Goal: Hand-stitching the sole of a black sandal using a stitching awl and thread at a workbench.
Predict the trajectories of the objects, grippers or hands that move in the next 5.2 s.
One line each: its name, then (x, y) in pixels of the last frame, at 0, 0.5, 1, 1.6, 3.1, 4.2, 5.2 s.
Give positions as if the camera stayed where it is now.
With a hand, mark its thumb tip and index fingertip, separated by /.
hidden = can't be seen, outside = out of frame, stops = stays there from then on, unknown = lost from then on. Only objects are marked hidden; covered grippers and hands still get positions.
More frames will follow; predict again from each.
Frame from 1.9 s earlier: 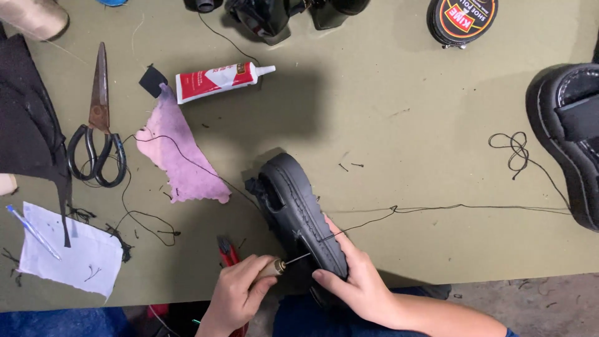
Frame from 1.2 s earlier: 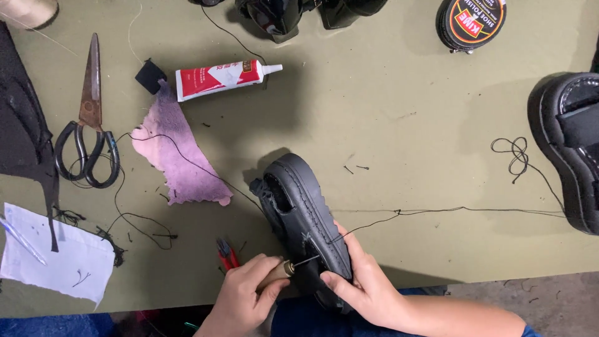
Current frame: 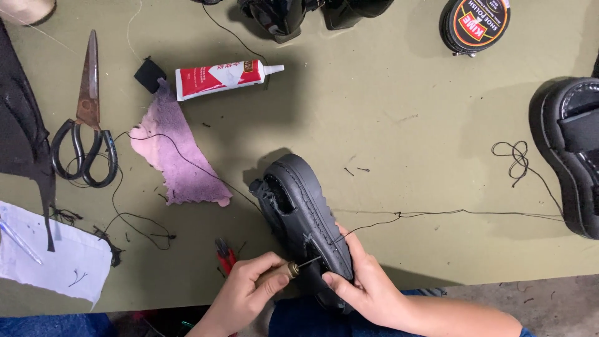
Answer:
wooden-handled stitching awl: (287, 271) (289, 271) (290, 279) (286, 281) (285, 280) (294, 277) (286, 249)
black stitching thread: (398, 215) (398, 215) (398, 215) (398, 215) (398, 215) (398, 215) (369, 208)
left hand: (291, 274)/(291, 280) (287, 276)/(290, 284) (281, 279)/(292, 291) (277, 281)/(287, 288) (280, 289)/(287, 278) (292, 287)/(294, 282) (283, 261)/(283, 246)
right hand: (326, 274)/(330, 225) (325, 272)/(328, 224) (328, 275)/(329, 228) (322, 282)/(326, 230) (325, 280)/(327, 229) (329, 277)/(330, 227) (379, 206)/(362, 180)

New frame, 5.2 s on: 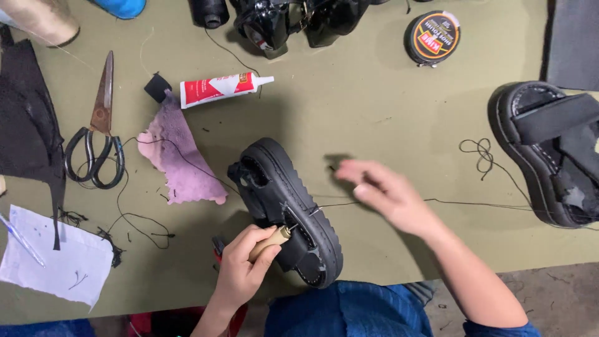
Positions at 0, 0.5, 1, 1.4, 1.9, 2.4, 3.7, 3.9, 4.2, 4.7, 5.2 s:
black sandal: (288, 212) (287, 217) (289, 218) (290, 217) (290, 218) (291, 218) (292, 217) (293, 217) (294, 213) (305, 198) (304, 195)
wooden-handled stitching awl: (278, 237) (276, 238) (284, 236) (285, 235) (285, 234) (288, 233) (290, 233) (290, 232) (289, 232) (303, 216) (306, 215)
black stitching thread: (354, 202) (364, 181) (396, 136) (374, 147) (345, 197) (335, 200) (335, 202) (335, 204) (330, 199) (331, 180) (334, 177)
left hand: (276, 247)/(275, 234) (273, 249)/(275, 235) (280, 247)/(280, 231) (281, 246)/(280, 230) (280, 246)/(280, 229) (285, 245)/(285, 229) (288, 245)/(286, 229) (288, 244)/(286, 229) (287, 243)/(284, 230) (300, 230)/(299, 213) (304, 228)/(302, 205)
right hand: (358, 191)/(343, 170) (388, 172)/(384, 181) (434, 118)/(421, 123) (408, 128)/(401, 123) (346, 201)/(341, 196) (341, 190)/(345, 192) (333, 207)/(329, 205) (333, 211)/(329, 209) (331, 206)/(330, 207) (352, 188)/(335, 183) (345, 187)/(339, 183)

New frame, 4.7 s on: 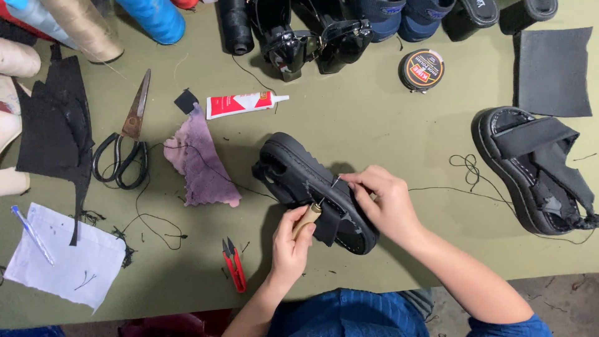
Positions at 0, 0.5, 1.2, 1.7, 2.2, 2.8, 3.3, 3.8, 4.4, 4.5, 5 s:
black sandal: (316, 193) (315, 190) (311, 190) (309, 198) (309, 201) (311, 202) (312, 202) (308, 204) (308, 202) stops
wooden-handled stitching awl: (312, 213) (315, 211) (313, 213) (314, 223) (310, 230) (306, 239) (297, 246) (298, 246) (296, 235) (295, 233) (294, 230)
black stitching thread: (339, 178) (342, 176) (400, 189) (403, 202) (405, 204) (403, 203) (401, 207) (396, 206) stops
left hand: (309, 225)/(308, 211) (314, 222)/(312, 202) (308, 224)/(311, 207) (312, 237)/(306, 221) (310, 244)/(303, 228) (304, 252)/(300, 236) (294, 260)/(291, 244) (292, 259)/(292, 242) (291, 249)/(289, 231) (290, 245)/(289, 229) (286, 239)/(288, 226)
right hand: (358, 184)/(343, 180) (351, 184)/(346, 180) (334, 201)/(343, 178) (334, 211)/(342, 193) (333, 212)/(342, 193) (335, 209)/(342, 192) (336, 210)/(338, 183) (329, 212)/(347, 172) (330, 209)/(350, 169) (331, 209)/(350, 168) (334, 206)/(352, 165)

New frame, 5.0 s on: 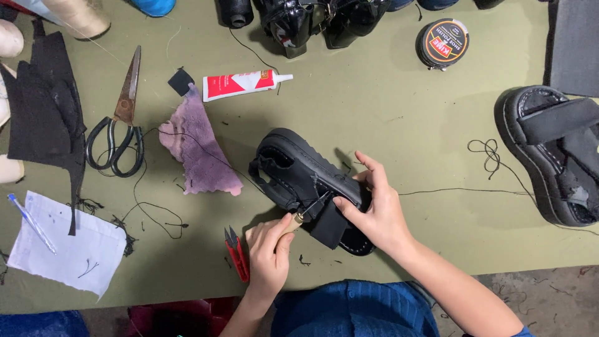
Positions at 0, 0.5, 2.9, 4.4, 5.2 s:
black sandal: (313, 191) (313, 191) (333, 199) (331, 229) (336, 237)
wooden-handled stitching awl: (295, 223) (296, 226) hidden (328, 162) (338, 171)
black stitching thread: (407, 194) (408, 193) (435, 199) (391, 228) (432, 235)
left hand: (287, 232)/(289, 218) (289, 234)/(292, 221) (36, 184)/outside (320, 165)/(306, 169) (326, 177)/(323, 178)
right hand: (338, 199)/(358, 154) (341, 200)/(358, 155) (373, 193)/(374, 166) (427, 249)/(426, 257) (472, 249)/(476, 258)

